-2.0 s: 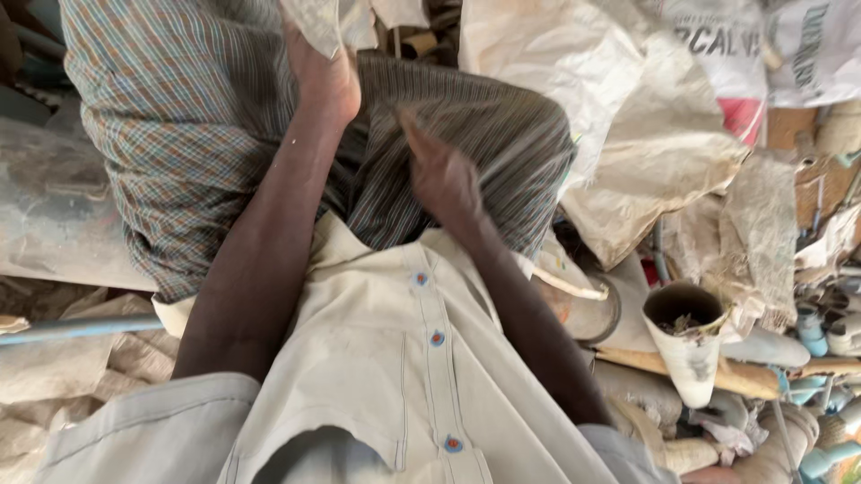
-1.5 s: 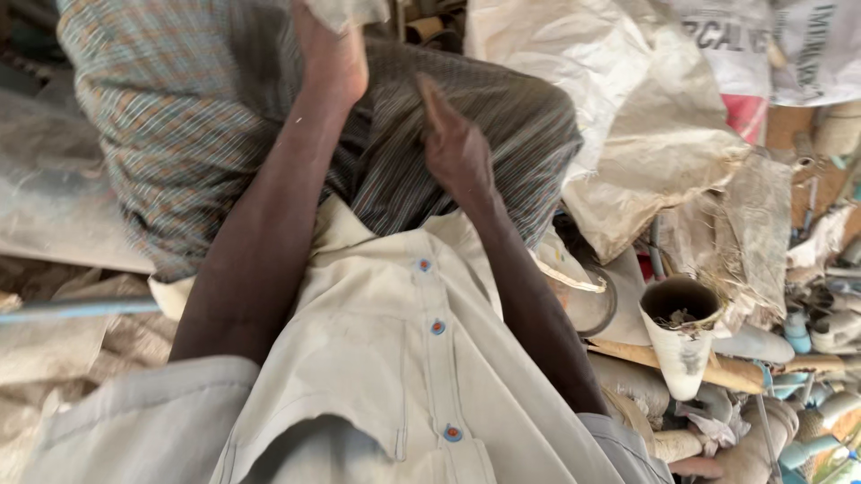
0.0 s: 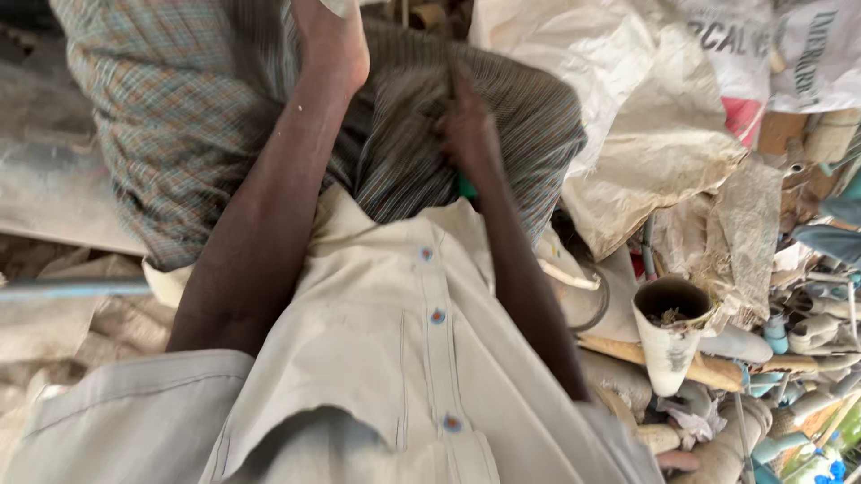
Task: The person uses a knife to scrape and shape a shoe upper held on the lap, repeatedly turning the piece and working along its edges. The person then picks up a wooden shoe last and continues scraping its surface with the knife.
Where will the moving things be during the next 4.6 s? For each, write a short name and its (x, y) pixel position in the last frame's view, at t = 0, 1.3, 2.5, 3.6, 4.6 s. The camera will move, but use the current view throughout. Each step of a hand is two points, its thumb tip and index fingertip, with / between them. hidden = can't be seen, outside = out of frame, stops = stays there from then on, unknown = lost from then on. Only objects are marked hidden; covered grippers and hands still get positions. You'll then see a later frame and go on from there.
curved grey broken plastic piece: (339, 5) (358, 9) (358, 14) (331, 7) outside
green-handled knife: (453, 87) (410, 68) (447, 55) (404, 94) (402, 73)
right hand: (455, 98)/(461, 57) (447, 99)/(438, 52) (457, 74)/(448, 34) (425, 114)/(407, 75) (416, 109)/(422, 68)

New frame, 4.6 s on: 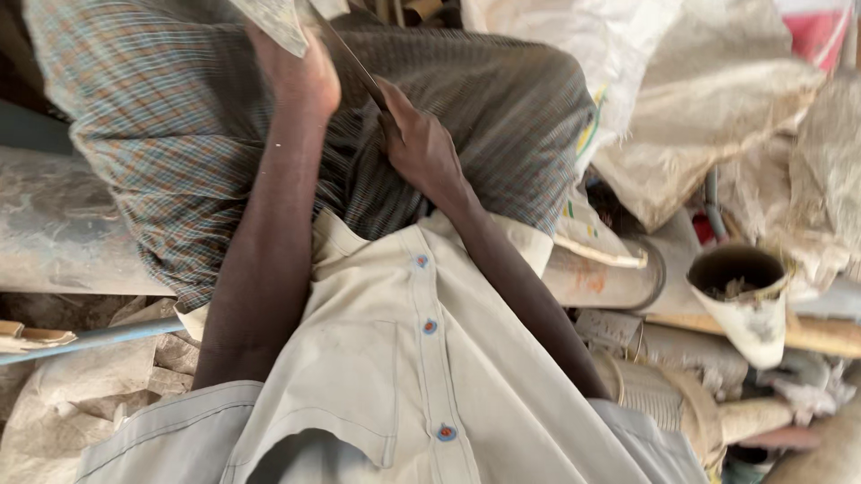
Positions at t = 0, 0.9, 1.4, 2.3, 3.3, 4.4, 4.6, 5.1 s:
curved grey broken plastic piece: (276, 19) (354, 15) (411, 37) (386, 95) (321, 49) (320, 54) (320, 53) (317, 63)
green-handled knife: (369, 83) (438, 65) (467, 80) (458, 67) (377, 76) (366, 69) (361, 70) (370, 95)
left hand: (278, 12)/outside (366, 66)/(349, 43) (397, 85)/(373, 34) (365, 79)/(382, 77) (296, 21)/(302, 7) (294, 14)/outside (291, 17)/outside (289, 22)/outside
right hand: (391, 115)/(387, 74) (408, 76)/(430, 42) (441, 79)/(461, 42) (436, 95)/(447, 48) (386, 121)/(380, 92) (377, 113)/(370, 95) (375, 118)/(364, 99) (375, 119)/(364, 102)

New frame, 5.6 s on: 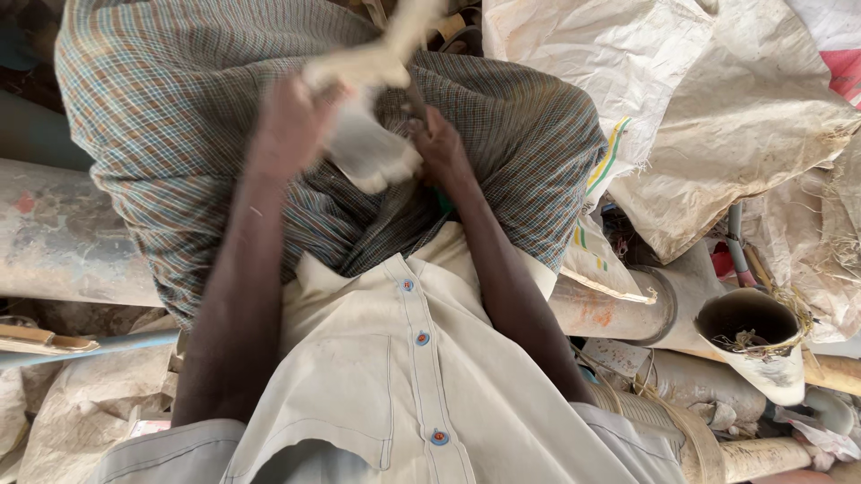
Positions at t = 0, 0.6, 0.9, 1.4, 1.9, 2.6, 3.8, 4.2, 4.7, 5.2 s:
curved grey broken plastic piece: (363, 114) (339, 78) (336, 87) (331, 64) (323, 73) (320, 69) (327, 71) (340, 118) (373, 119) (339, 77)
green-handled knife: (417, 102) (395, 119) (398, 110) (414, 105) (392, 121) (384, 119) (396, 111) (446, 95) (478, 85) (435, 105)
left hand: (351, 87)/(346, 97) (313, 44)/(317, 41) (313, 54)/(320, 38) (316, 45)/(320, 53) (309, 45)/(308, 50) (304, 57)/(310, 68) (307, 58)/(306, 44) (341, 104)/(320, 120) (348, 110)/(357, 99) (222, 60)/outside
right hand: (415, 129)/(410, 125) (392, 143)/(382, 129) (399, 133)/(391, 121) (408, 131)/(399, 120) (393, 141)/(386, 132) (391, 148)/(386, 135) (400, 136)/(400, 119) (441, 103)/(439, 87) (456, 98)/(454, 83) (413, 118)/(408, 122)

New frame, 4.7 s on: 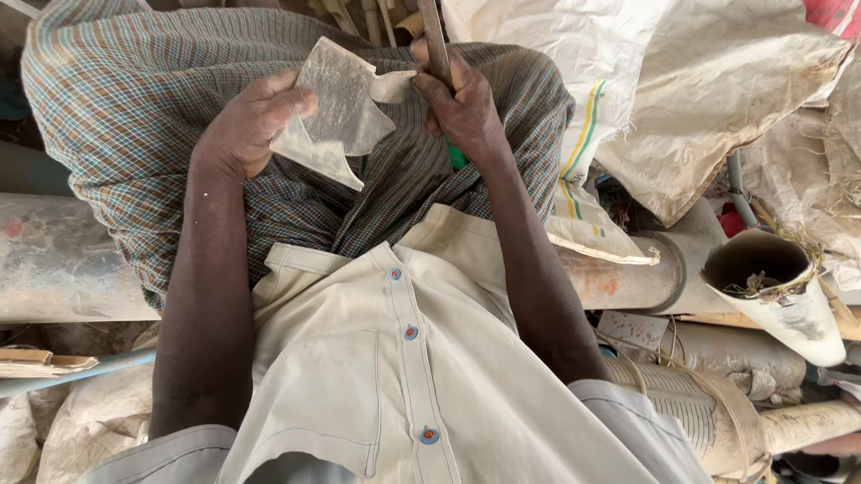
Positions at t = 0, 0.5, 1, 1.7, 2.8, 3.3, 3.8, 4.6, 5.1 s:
curved grey broken plastic piece: (336, 108) (295, 67) (346, 57) (393, 128) (372, 91) (386, 80) (381, 87) (375, 86) (346, 92)
green-handled knife: (439, 60) (398, 86) (445, 85) (476, 28) (445, 98) (459, 86) (466, 116) (439, 89) (440, 98)
left hand: (308, 100)/(319, 89) (168, 60)/outside (247, 14)/outside (378, 102)/(384, 95) (345, 78)/(343, 49) (348, 76)/(350, 55) (345, 80)/(345, 51) (341, 77)/(345, 49) (315, 61)/(320, 46)
right hand: (417, 76)/(415, 61) (376, 102)/(373, 107) (425, 100)/(421, 104) (452, 42)/(450, 30) (470, 137)/(463, 97) (463, 107)/(460, 73) (461, 126)/(459, 99) (464, 120)/(450, 82) (455, 137)/(462, 99)

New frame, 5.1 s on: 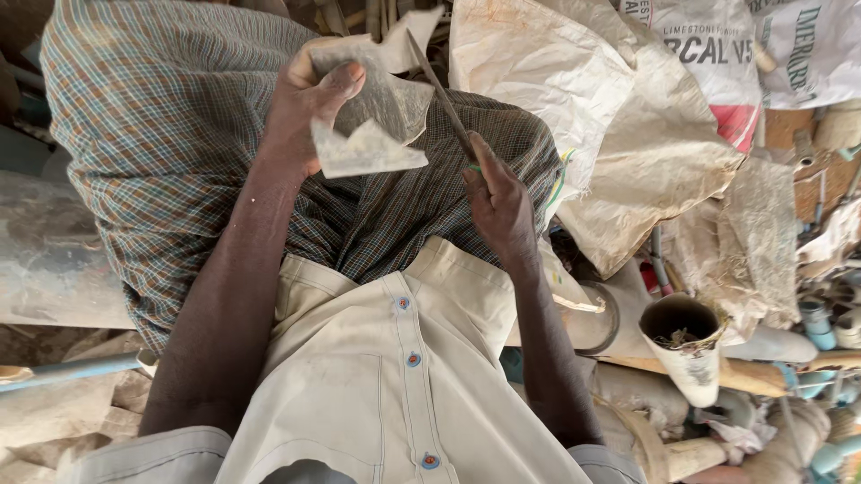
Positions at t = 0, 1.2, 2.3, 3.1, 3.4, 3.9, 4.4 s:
curved grey broken plastic piece: (374, 108) (391, 99) (352, 112) (451, 146) (463, 144) (478, 136) (477, 137)
green-handled knife: (460, 129) (437, 135) (508, 107) (551, 199) (547, 199) (541, 197) (537, 204)
left hand: (352, 73)/(355, 60) (367, 76)/(370, 48) (365, 90)/(360, 71) (455, 145)/(464, 150) (414, 103)/(453, 114) (451, 93)/(428, 115) (452, 98)/(433, 111)
right hand: (468, 166)/(479, 133) (458, 172)/(456, 133) (531, 123)/(518, 107) (562, 210)/(559, 196) (559, 210)/(555, 195) (555, 212)/(553, 195) (556, 217)/(547, 203)

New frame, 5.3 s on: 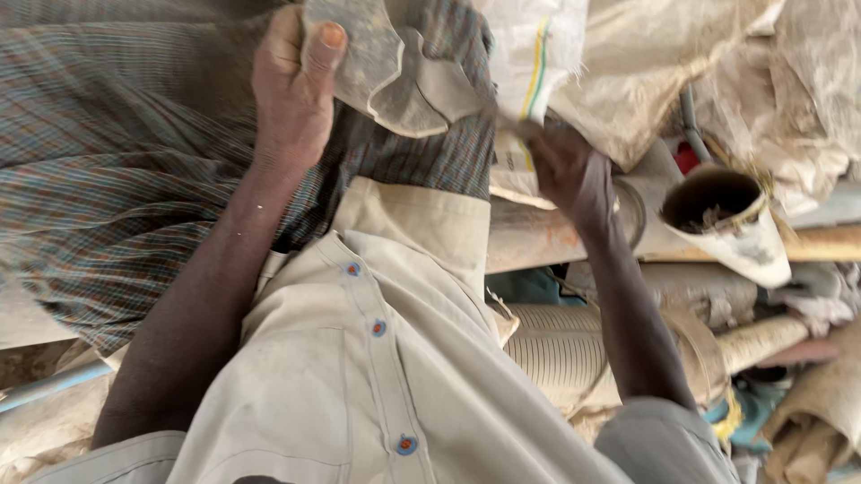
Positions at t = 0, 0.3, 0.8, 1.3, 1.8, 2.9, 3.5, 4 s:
green-handled knife: (511, 124) (516, 118) (516, 115) (513, 126) (500, 143) (506, 130) (515, 108) (502, 138)
left hand: (332, 40)/(342, 41) (332, 47)/(341, 36) (334, 41)/(341, 37) (338, 50)/(347, 34) (342, 50)/(352, 30) (339, 48)/(351, 35) (343, 69)/(355, 27) (347, 60)/(359, 30)

